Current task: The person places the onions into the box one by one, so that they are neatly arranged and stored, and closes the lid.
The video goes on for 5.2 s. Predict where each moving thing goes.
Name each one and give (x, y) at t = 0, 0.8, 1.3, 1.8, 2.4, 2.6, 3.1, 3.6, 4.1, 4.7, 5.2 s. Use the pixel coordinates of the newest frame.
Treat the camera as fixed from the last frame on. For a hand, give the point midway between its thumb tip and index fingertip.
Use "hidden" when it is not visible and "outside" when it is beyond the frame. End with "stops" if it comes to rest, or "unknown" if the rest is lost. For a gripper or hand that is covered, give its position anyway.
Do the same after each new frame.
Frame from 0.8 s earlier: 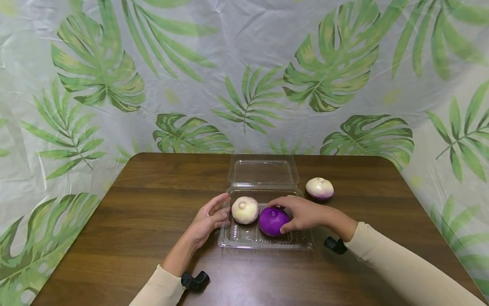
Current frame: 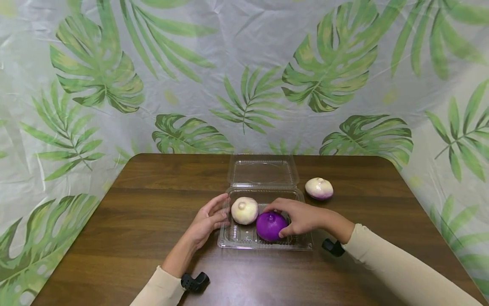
right hand: (275, 223) (274, 226) (279, 219) (303, 188) (320, 174) (324, 172) (327, 178) (320, 183) unknown

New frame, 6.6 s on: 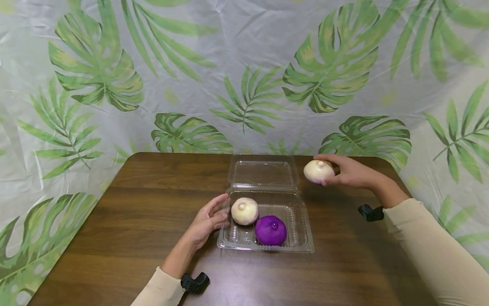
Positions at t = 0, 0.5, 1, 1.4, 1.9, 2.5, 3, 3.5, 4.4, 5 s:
white onion with purple base: (319, 173) (307, 175) (298, 184) (291, 191) (289, 193) (285, 202) (285, 207) (283, 209) stops
right hand: (319, 170) (308, 174) (298, 183) (292, 189) (290, 192) (286, 201) (287, 205) (285, 208) (284, 209) (319, 200)

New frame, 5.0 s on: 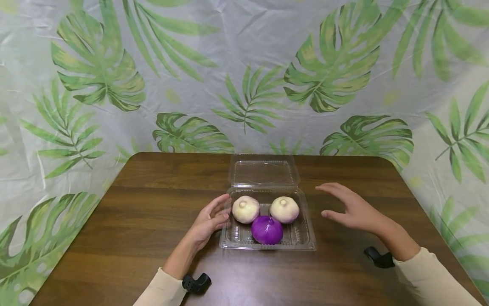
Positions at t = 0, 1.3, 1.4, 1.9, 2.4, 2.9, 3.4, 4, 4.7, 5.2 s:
left hand: (232, 205) (232, 204) (232, 204) (223, 193) (205, 161) (215, 160) (228, 176) (234, 199) stops
right hand: (320, 200) (335, 204) (335, 202) (338, 190) (330, 176) (315, 172) (305, 166) (300, 164) (299, 167) (297, 167)

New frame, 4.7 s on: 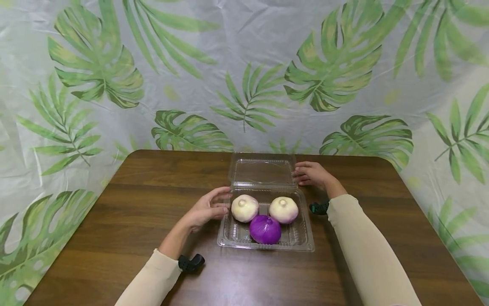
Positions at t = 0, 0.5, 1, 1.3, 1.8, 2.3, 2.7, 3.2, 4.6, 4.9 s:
clear plastic clamshell box: (265, 204) (265, 204) (265, 204) (266, 203) (266, 202) (267, 199) (267, 197) (267, 194) stops
left hand: (232, 198) (232, 199) (232, 198) (232, 198) (233, 200) (233, 200) (233, 200) (234, 201) (230, 151) (234, 152)

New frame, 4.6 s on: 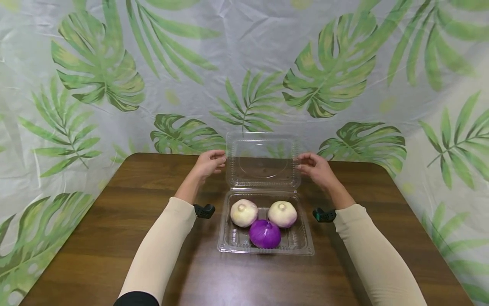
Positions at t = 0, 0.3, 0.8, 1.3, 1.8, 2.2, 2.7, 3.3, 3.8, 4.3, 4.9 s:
clear plastic clamshell box: (264, 196) (265, 196) (265, 195) (267, 193) (268, 194) (268, 194) (268, 197) (269, 205) (269, 212) stops
left hand: (229, 155) (232, 155) (233, 154) (234, 153) (234, 156) (233, 159) (233, 164) (231, 180) (230, 196) (232, 216) (232, 220)
right hand: (300, 162) (300, 162) (302, 162) (305, 155) (307, 156) (308, 159) (312, 167) (312, 182) (315, 196) (315, 205) (315, 216)

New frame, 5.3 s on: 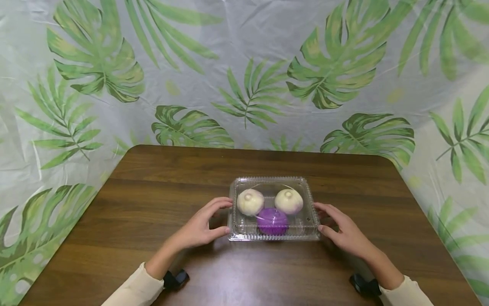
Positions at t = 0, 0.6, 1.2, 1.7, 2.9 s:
clear plastic clamshell box: (273, 209) (270, 206) (270, 205) (270, 205) (268, 199)
right hand: (318, 213) (314, 222) (311, 235) (312, 237) (307, 227)

